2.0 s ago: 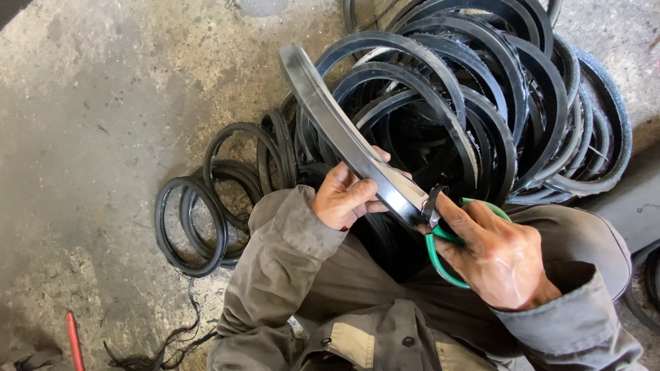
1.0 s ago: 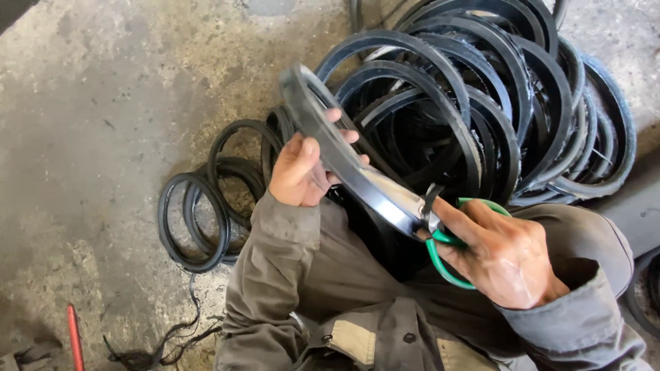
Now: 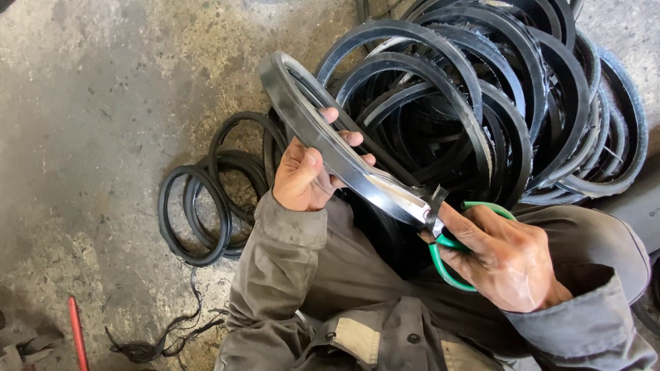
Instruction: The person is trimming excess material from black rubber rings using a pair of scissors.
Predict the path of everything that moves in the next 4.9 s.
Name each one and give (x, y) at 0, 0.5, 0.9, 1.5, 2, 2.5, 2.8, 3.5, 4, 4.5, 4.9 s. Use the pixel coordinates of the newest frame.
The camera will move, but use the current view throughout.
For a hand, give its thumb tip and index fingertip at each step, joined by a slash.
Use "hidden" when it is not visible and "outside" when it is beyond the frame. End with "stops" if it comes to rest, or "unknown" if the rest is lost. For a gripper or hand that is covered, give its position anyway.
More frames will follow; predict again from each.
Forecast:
black rubber ring: (340, 142) (346, 142) (352, 144) (355, 141) (356, 139) (356, 143) (347, 157) (334, 143) (335, 143) (347, 148) (351, 149)
green-handled scissors: (436, 226) (437, 224) (440, 224) (438, 216) (436, 215) (433, 210) (427, 224) (424, 227) (428, 231) (432, 228) (432, 225)
left hand: (308, 151)/(329, 112) (332, 162)/(350, 124) (354, 169)/(369, 132) (369, 172)/(384, 139) (378, 173)/(392, 141) (397, 195)/(407, 160) (294, 141)/(326, 117) (282, 149)/(320, 111) (304, 158)/(332, 125) (336, 173)/(360, 143) (356, 179)/(372, 151)
right hand: (431, 242)/(437, 200) (432, 241)/(439, 199) (433, 239)/(443, 197) (428, 237)/(440, 186) (423, 232)/(441, 184) (422, 230)/(438, 180) (422, 244)/(428, 194) (419, 242)/(423, 199) (423, 250)/(427, 199) (426, 246)/(433, 197) (426, 244)/(434, 194)

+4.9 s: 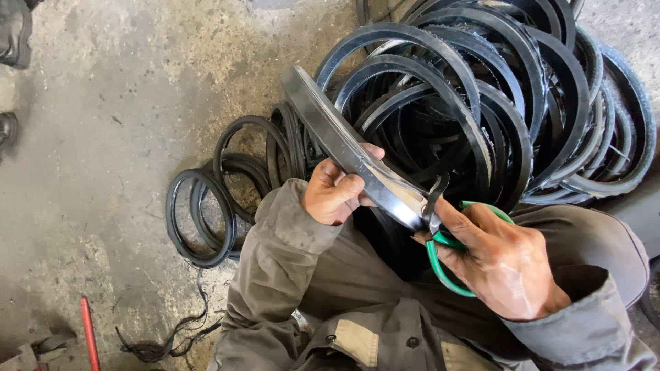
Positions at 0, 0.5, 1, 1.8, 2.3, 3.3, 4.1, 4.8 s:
black rubber ring: (353, 150) (354, 151) (352, 158) (326, 171) (335, 156) (342, 152) (348, 150) (356, 153)
green-handled scissors: (434, 227) (432, 223) (429, 220) (425, 252) (425, 242) (432, 234) stops
left hand: (358, 181)/(375, 152) (377, 191)/(392, 165) (297, 140)/(332, 115) (273, 191)/(299, 149) (291, 172)/(311, 136) (320, 180)/(332, 142) (343, 182)/(354, 149) (380, 203)/(383, 176)
right hand: (428, 246)/(436, 195) (424, 242)/(434, 190) (422, 239)/(428, 186) (433, 270)/(419, 219) (425, 253)/(419, 207) (430, 249)/(431, 203) (429, 250)/(433, 201) (429, 253)/(434, 196)

